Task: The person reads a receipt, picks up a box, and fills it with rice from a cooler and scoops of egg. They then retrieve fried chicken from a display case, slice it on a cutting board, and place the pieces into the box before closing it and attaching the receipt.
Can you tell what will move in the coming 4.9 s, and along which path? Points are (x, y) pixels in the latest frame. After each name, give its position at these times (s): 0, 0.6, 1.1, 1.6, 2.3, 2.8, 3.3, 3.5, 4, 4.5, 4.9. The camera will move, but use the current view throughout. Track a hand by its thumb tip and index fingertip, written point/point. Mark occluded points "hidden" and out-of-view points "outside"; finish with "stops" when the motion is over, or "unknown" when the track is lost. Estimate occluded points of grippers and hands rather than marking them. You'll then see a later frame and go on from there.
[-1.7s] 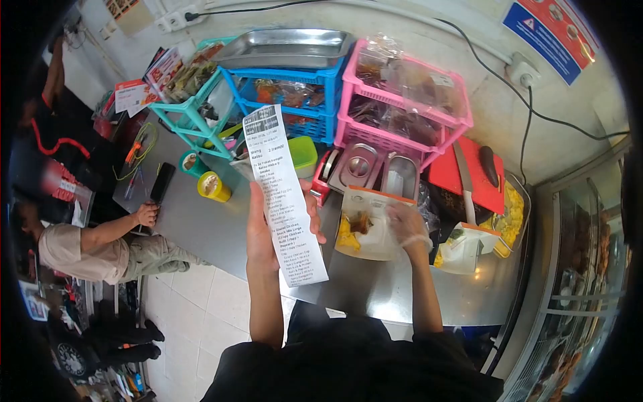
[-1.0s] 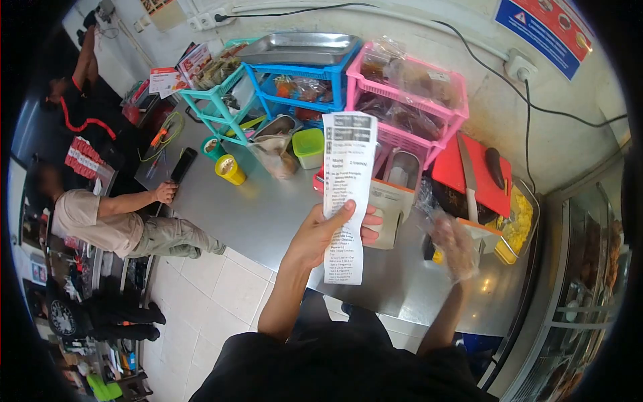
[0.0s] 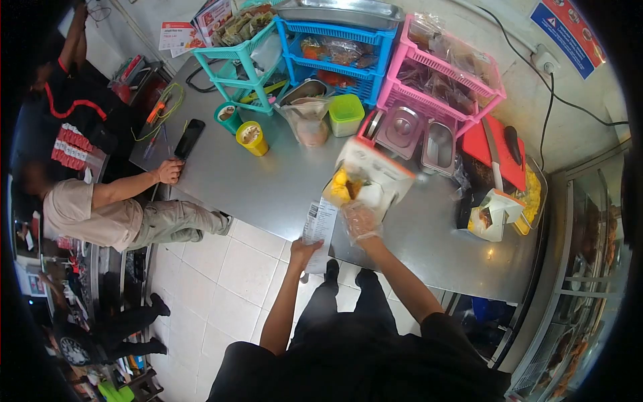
long curled white receipt: (310, 226) (278, 247) (320, 207) (481, 297) (576, 345) (579, 335) (575, 349) (575, 354) (549, 371) (491, 168) (476, 128)
orange Mang Katsu takeaway box: (366, 184) (345, 185) stops
orange Mang Katsu takeaway box: (491, 215) (491, 215) (447, 195) hidden hidden hidden hidden hidden (413, 182) stops
large fried chicken cutlet: hidden hidden hidden hidden hidden hidden hidden hidden hidden (519, 169) (487, 139)
small fried chicken cutlet: hidden hidden hidden hidden hidden hidden hidden hidden hidden (541, 160) (514, 127)
sliding glass display case door: (568, 337) (568, 337) (568, 337) (594, 330) hidden hidden hidden hidden (578, 345) (571, 333) (571, 333)
left hand: (321, 240)/(316, 238) (281, 249)/(289, 253) (317, 234)/(310, 235) unknown
right hand: (348, 211)/(346, 205) (389, 215)/(398, 211) (418, 215)/(422, 210) unknown

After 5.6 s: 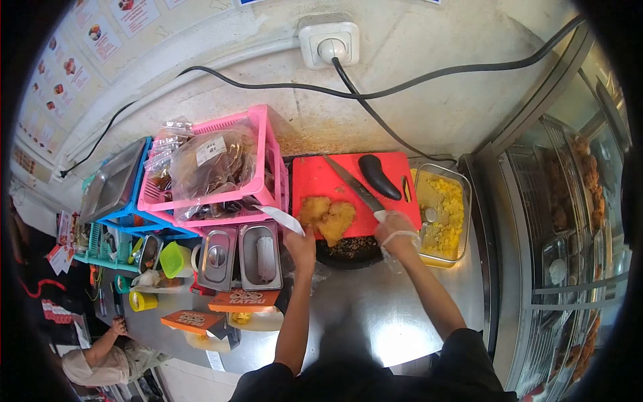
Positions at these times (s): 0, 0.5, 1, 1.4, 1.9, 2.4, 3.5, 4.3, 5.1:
long curled white receipt: (282, 218) (342, 206) (347, 169) (342, 165) (341, 175) (355, 162) (273, 248) (156, 325) (171, 320)
large fried chicken cutlet: (337, 222) (337, 222) (337, 222) (337, 222) (337, 222) (337, 222) (337, 222) (263, 317) (192, 342)
white-handled kitchen knife: (364, 194) (363, 212) (360, 223) (355, 223) (348, 235) (366, 216) (369, 189) (377, 211) (377, 211)
left hand: (309, 224)/(298, 217) (333, 224)/(328, 213) (343, 176)/(339, 166) (340, 170)/(335, 160) (339, 177)/(334, 167) (349, 162)/(347, 150) (290, 242)/(298, 225) (172, 328)/(159, 322) (176, 325)/(173, 320)
right hand: (382, 224)/(390, 219) (379, 234)/(386, 246) (369, 225)/(385, 243) (363, 223)/(382, 245) (359, 234)/(378, 262) (375, 221)/(387, 233) (378, 211)/(399, 201) (250, 311)/(252, 306) (194, 341)/(197, 329)

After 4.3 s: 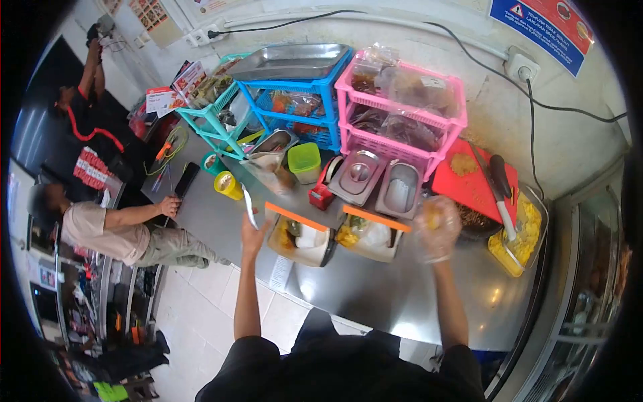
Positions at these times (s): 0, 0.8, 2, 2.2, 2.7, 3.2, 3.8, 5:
long curled white receipt: (249, 208) (267, 212) (273, 241) (273, 246) (269, 215) (255, 190) (254, 194) (278, 172)
orange Mang Katsu takeaway box: (298, 237) (293, 233) (296, 231) (300, 231) (301, 232) (296, 253) hidden hidden
orange Mang Katsu takeaway box: (370, 234) (370, 234) (370, 234) (370, 234) (379, 235) (299, 228) (297, 229) (308, 214)
large fried chicken cutlet: (434, 217) (291, 239) hidden hidden hidden hidden hidden hidden
small fried chicken cutlet: (462, 164) (462, 164) (462, 164) (462, 164) (462, 164) (462, 164) (461, 160) (478, 177)
left hand: (267, 218)/(255, 207) (271, 218)/(269, 213) (270, 242)/(280, 229) (269, 240)/(281, 230) (277, 225)/(277, 219) (267, 209)/(265, 196) (261, 200)/(261, 199) (305, 177)/(311, 171)
right hand: (422, 210)/(432, 203) (296, 238)/(309, 226) (306, 252)/(306, 232) (315, 250)/(314, 233) (405, 253)/(406, 254) (338, 238)/(343, 237) (452, 156)/(471, 149) (471, 169)/(477, 172)

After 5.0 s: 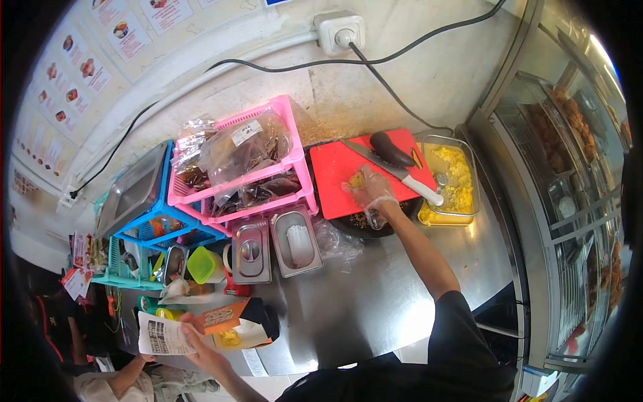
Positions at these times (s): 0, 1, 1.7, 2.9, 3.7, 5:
long curled white receipt: (166, 335) (370, 152) (373, 141) (352, 153) (134, 346) (190, 320)
orange Mang Katsu takeaway box: (238, 325) (238, 325) (238, 325) (238, 325) (238, 325) (225, 336)
small fried chicken cutlet: (359, 183) (363, 170) (363, 170) (363, 170) (335, 190) (233, 339)
white-handled kitchen knife: (395, 172) (380, 194) (380, 181) (361, 200) (399, 178) (399, 178)
left hand: (185, 324)/(189, 312) (371, 153)/(368, 145) (376, 141)/(371, 135) (349, 153)/(344, 150) (163, 341)/(168, 337) (193, 330)/(191, 326)
right hand: (347, 179)/(357, 173) (393, 202)/(398, 213) (392, 180)/(400, 207) (373, 198)/(385, 226) (327, 187)/(334, 174) (244, 333)/(251, 321)

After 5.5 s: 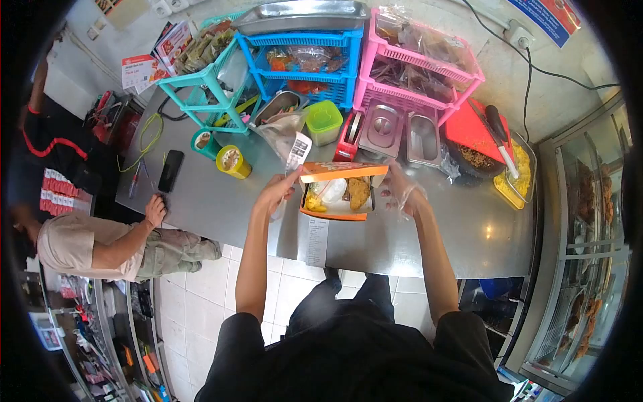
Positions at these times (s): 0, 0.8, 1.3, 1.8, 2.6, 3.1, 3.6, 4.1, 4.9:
short white order receipt: (316, 242) (316, 242) (323, 242) (329, 206) (312, 234) (324, 231) (331, 232) stops
long curled white receipt: (295, 161) (288, 198) (308, 231) (304, 204) (291, 241) (296, 247) (309, 256) stops
orange Mang Katsu takeaway box: (339, 190) (330, 189) (328, 180) (389, 169) (330, 178) (337, 173) stops
left hand: (298, 166)/(300, 180) (301, 202)/(296, 188) (318, 242)/(307, 242) (311, 213)/(309, 203) (307, 253)/(305, 251) (310, 257)/(311, 257) (326, 265)/(328, 265) stops
right hand: (386, 167)/(379, 173) (346, 212)/(347, 173) (344, 205)/(340, 161) (394, 189)/(396, 146) (338, 201)/(356, 164) (367, 182)/(361, 186) (380, 206)/(384, 210) (384, 219)/(383, 222) (377, 224)/(375, 226)

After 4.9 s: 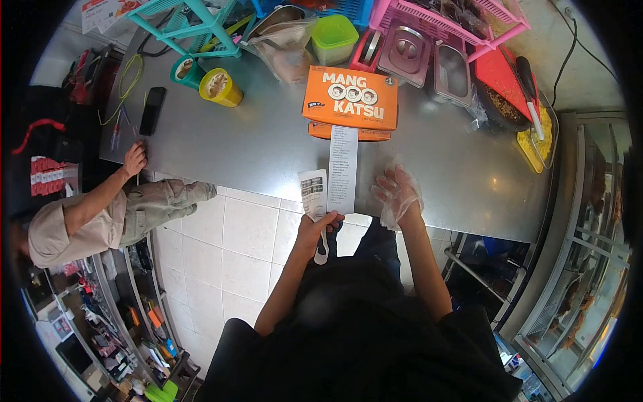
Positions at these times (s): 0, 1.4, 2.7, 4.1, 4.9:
long curled white receipt: (313, 198) hidden (313, 198) (551, 284) (603, 277)
sliding glass display case door: (571, 281) (571, 281) (571, 281) hidden (602, 316)
right hand: (398, 163)/(393, 165) (393, 168)/(387, 170) (390, 171)/(384, 173) (554, 369)/(551, 372) unknown

